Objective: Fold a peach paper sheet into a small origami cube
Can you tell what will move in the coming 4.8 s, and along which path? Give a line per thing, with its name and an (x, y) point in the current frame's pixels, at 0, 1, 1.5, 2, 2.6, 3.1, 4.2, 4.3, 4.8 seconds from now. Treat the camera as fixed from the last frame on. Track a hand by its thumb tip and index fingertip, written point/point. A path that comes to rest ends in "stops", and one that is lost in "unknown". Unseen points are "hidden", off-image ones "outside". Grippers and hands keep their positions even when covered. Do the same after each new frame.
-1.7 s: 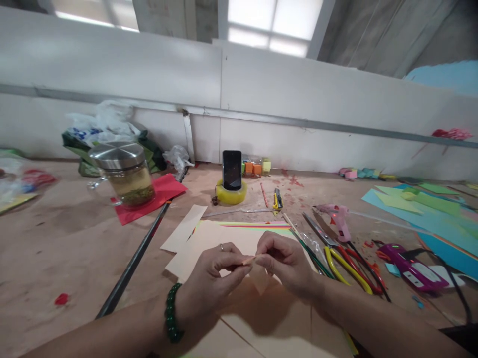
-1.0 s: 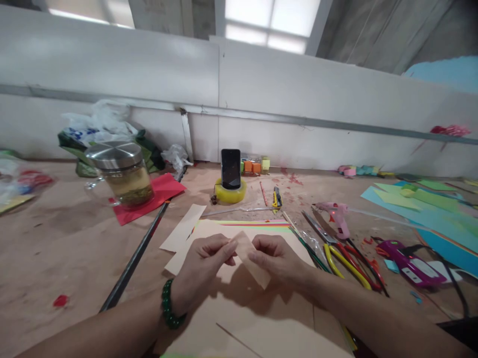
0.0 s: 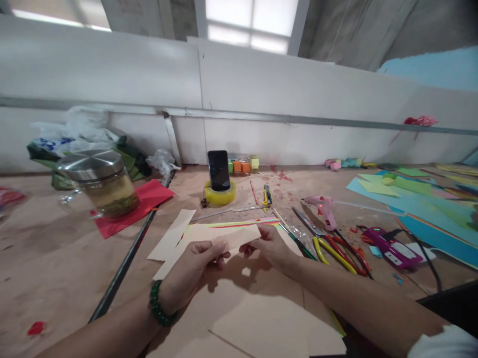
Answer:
folded peach paper strip: (237, 238) (233, 260) (232, 255) (232, 255) (234, 257) (232, 256) (229, 272) (229, 274) (231, 269)
left hand: (231, 243)/(228, 262) (244, 264)/(238, 285) (242, 260)/(237, 280) (244, 260)/(240, 280) (242, 262)/(241, 280) (244, 262)/(240, 278) (238, 255)/(226, 268) (236, 252)/(224, 270) (247, 260)/(241, 273)
right hand: (241, 242)/(243, 243) (239, 243)/(247, 258) (255, 218)/(243, 234) (240, 247)/(241, 255) (243, 254)/(239, 262) (241, 254)/(240, 261) (236, 262)/(241, 272) (235, 264)/(241, 274) (238, 247)/(246, 258)

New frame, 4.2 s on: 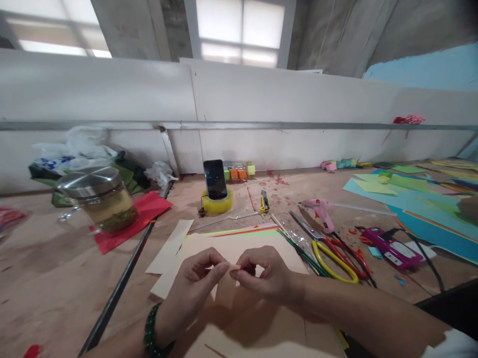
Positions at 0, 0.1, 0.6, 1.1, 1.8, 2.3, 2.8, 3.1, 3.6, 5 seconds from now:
folded peach paper strip: (226, 282) (226, 284) (228, 279) (225, 277) (224, 274) (234, 276) (236, 273) (234, 271) stops
left hand: (233, 264)/(223, 279) (231, 262)/(221, 280) (242, 269)/(239, 283) (241, 274)/(230, 287) (237, 272)/(232, 277) (228, 281)/(238, 261) (232, 283)/(240, 280) (234, 290)/(240, 285) (231, 291)/(233, 300) (217, 313)/(232, 302)
right hand: (232, 272)/(239, 282) (232, 274)/(239, 283) (234, 256)/(244, 267) (235, 253)/(243, 263) (234, 255)/(244, 262) (248, 252)/(254, 260) (249, 253)/(254, 258) (249, 253)/(244, 256) (233, 268)/(247, 259) (240, 254)/(246, 251)

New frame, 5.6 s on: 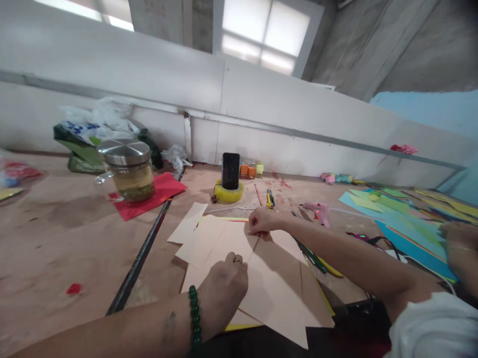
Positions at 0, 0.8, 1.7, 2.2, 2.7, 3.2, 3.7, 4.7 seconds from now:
folded peach paper strip: (242, 251) (242, 248) (244, 246) (240, 240) (235, 238) (239, 233) (240, 235) (235, 250)
left hand: (231, 280)/(242, 273) (233, 281)/(241, 274) (241, 261)/(242, 258) (233, 250)/(244, 240) (222, 237)/(224, 217) (234, 230)/(224, 245) (240, 230)/(235, 238) (245, 231)/(231, 246)
right hand: (248, 233)/(255, 232) (245, 241)/(249, 235) (244, 232)/(252, 232) (246, 222)/(248, 222) (243, 231)/(240, 223) (244, 224)/(244, 222) (251, 226)/(242, 213) (241, 233)/(240, 219)

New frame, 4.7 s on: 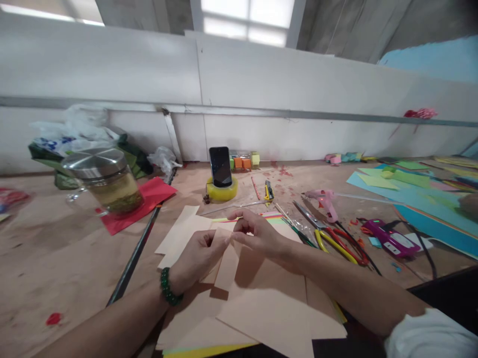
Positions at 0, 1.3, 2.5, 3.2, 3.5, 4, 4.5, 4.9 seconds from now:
folded peach paper strip: (225, 259) (226, 261) (227, 266) (228, 269) (229, 264) (229, 268) stops
left hand: (234, 236)/(222, 253) (232, 238)/(217, 251) (236, 243)/(215, 253) (234, 248)/(216, 257) (236, 247)/(223, 257) (235, 254)/(220, 259) (234, 257)/(222, 261) (234, 258)/(220, 262)
right hand: (231, 237)/(229, 222) (233, 237)/(230, 224) (232, 243)/(237, 246) (232, 246)/(239, 248) (234, 240)/(240, 244) (235, 243)/(244, 249) (241, 252)/(242, 254) (244, 252)/(246, 254)

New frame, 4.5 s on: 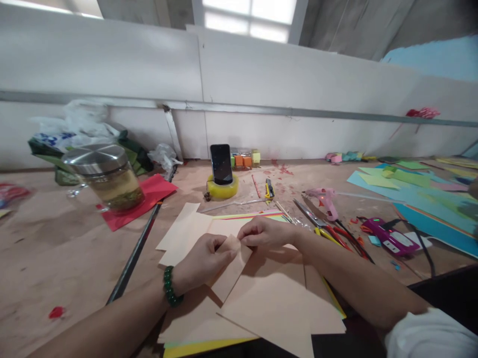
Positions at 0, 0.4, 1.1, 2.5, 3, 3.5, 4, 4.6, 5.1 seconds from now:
folded peach paper strip: (230, 267) (230, 267) (233, 269) (239, 256) (237, 253) (238, 253) (238, 251) (239, 256) (238, 258)
left hand: (234, 254)/(222, 258) (235, 255)/(221, 259) (240, 255)/(238, 239) (235, 266)/(245, 261) (232, 291)/(247, 280) (234, 287)/(244, 285) (239, 280)/(244, 283) (226, 315)/(241, 301) (223, 320)/(237, 315)
right hand: (242, 249)/(243, 251) (245, 248)/(247, 251) (247, 254)/(252, 254) (246, 239)/(247, 240) (246, 246)/(247, 240) (255, 248)/(251, 237) (249, 246)/(256, 241) (250, 250)/(253, 238) (255, 252)/(257, 251)

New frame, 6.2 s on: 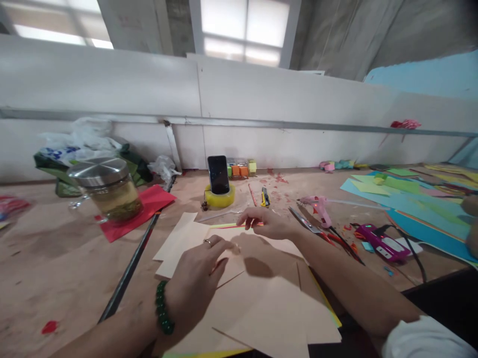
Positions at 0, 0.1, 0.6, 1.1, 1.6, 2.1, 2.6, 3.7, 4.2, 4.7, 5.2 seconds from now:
folded peach paper strip: (233, 255) (232, 257) (234, 262) (237, 256) (234, 260) (220, 264) (219, 268) (228, 265) (229, 257) stops
left hand: (221, 260)/(232, 254) (226, 267)/(230, 256) (224, 277)/(235, 266) (222, 267)/(234, 275) (223, 272)/(229, 273) (213, 249)/(221, 262) (204, 243)/(223, 246) (226, 251)/(224, 274) (227, 256)/(235, 248) (221, 258)/(226, 259) (225, 272)/(224, 283)
right hand: (250, 232)/(239, 230) (247, 234)/(237, 235) (242, 246)/(224, 241) (248, 237)/(222, 226) (234, 239)/(233, 245) (244, 239)/(223, 242) (242, 256)/(232, 267) (239, 260)/(247, 261) (244, 250)/(243, 254) (242, 252)/(239, 248) (245, 251)/(237, 244)

